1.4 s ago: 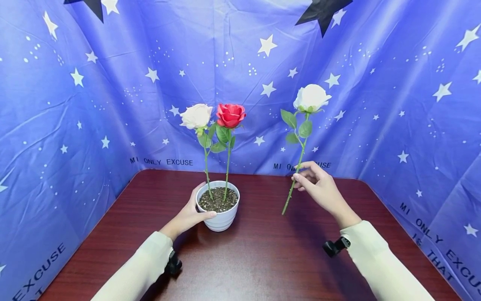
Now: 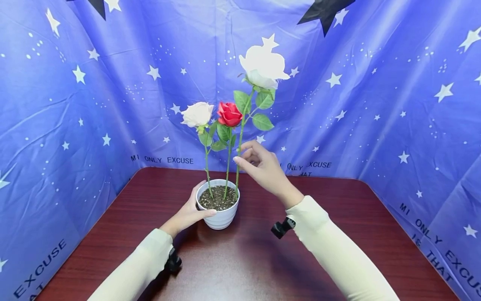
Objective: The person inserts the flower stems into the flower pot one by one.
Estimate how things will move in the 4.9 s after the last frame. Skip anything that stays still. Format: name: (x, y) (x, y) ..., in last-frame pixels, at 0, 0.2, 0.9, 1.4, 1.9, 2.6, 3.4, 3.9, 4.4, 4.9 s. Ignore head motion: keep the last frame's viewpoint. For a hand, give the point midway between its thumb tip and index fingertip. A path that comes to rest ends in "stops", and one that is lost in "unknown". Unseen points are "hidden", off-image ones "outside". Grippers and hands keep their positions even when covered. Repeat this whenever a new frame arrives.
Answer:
white rose with green stem: (252, 96) (246, 96) (226, 120) (221, 124) (221, 132) (225, 138) (227, 141) (223, 148) (221, 145) (220, 142)
right hand: (240, 157) (233, 157) (219, 167) (216, 170) (217, 177) (219, 181) (221, 184) (219, 187) stops

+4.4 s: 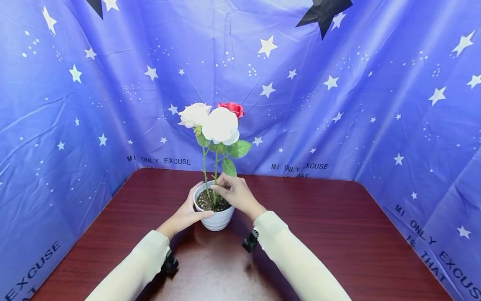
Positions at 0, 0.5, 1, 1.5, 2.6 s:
right hand: (217, 189) (215, 187) (216, 186) (221, 187) (263, 199)

